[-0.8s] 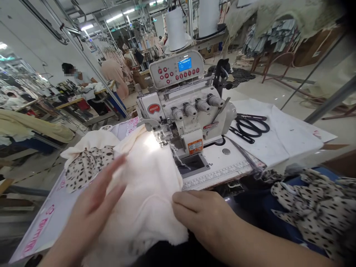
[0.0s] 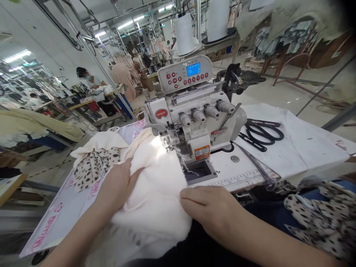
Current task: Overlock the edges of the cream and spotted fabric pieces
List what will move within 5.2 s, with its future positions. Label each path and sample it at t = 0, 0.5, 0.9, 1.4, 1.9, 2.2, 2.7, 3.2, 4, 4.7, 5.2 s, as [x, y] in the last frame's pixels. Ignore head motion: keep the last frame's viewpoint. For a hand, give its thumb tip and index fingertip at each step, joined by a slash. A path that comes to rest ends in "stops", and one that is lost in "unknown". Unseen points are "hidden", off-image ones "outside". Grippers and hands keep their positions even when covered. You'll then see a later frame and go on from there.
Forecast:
cream fleece garment with spotted lining: [153, 189] [149, 186] [148, 186] [151, 183] [150, 178] [148, 172] [148, 176] [149, 184] [153, 181] [157, 186] [156, 193]
left hand: [141, 168]/[132, 164] [129, 163]/[129, 158] [135, 161]/[132, 172] [135, 164]/[134, 171] [134, 153]/[132, 155] [134, 144]/[133, 139] [140, 169]/[134, 156] [132, 156]/[136, 160] [153, 165]/[158, 159] [160, 168]/[168, 169] [169, 169]/[172, 166]
right hand: [192, 203]/[189, 217] [181, 201]/[181, 208] [177, 200]/[175, 207] [188, 200]/[187, 207] [189, 178]/[185, 187] [185, 166]/[176, 174] [183, 173]/[183, 166] [176, 205]/[171, 194] [173, 189]/[170, 191] [174, 176]/[174, 183] [175, 167]/[176, 176]

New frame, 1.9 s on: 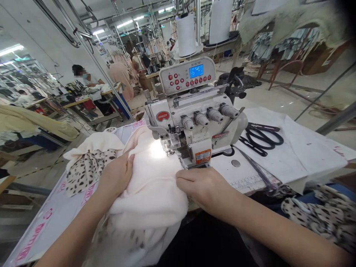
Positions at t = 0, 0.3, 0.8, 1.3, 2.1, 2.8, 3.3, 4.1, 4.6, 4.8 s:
cream fleece garment with spotted lining: [149, 184] [147, 177] [147, 182] [149, 191] [153, 188] [158, 194] [156, 201] [130, 170] [136, 179] [135, 179]
left hand: [133, 156]/[130, 158] [133, 146]/[131, 140] [139, 175]/[134, 161] [132, 162]/[135, 165] [154, 170]/[159, 164] [161, 174]/[169, 175] [170, 175]/[174, 171] [169, 172]/[173, 166] [102, 207]/[115, 201] [146, 216]/[145, 217]
right hand: [191, 185]/[187, 194] [187, 172]/[178, 179] [185, 179]/[184, 171] [178, 214]/[172, 201] [174, 195]/[170, 198] [176, 183]/[175, 189] [176, 173]/[177, 182] [171, 187]/[174, 189] [139, 207]/[144, 212] [157, 209]/[154, 201]

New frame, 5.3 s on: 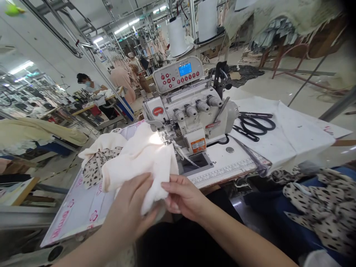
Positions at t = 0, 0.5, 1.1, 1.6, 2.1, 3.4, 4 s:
cream fleece garment with spotted lining: [142, 165] [143, 170] [142, 165] [136, 164] [145, 167] outside hidden
right hand: [163, 184]/[164, 192] [165, 190]/[169, 200] [174, 184]/[177, 188] [175, 173]/[180, 180] [165, 232]/[161, 225] outside unknown

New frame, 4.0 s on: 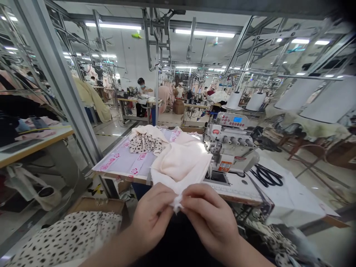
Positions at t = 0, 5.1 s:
cream fleece garment with spotted lining: [181, 162] [197, 160]
right hand: [189, 207]/[180, 208] [226, 195]/[223, 198]

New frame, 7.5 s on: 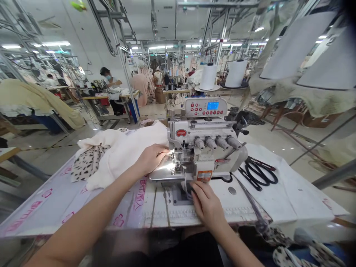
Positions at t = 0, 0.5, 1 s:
cream fleece garment with spotted lining: [127, 152] [125, 143] [63, 238]
left hand: [167, 153]/[171, 153] [145, 139]/[146, 143] outside
right hand: [194, 191]/[189, 181] [194, 193]/[190, 192] [191, 196]/[189, 194]

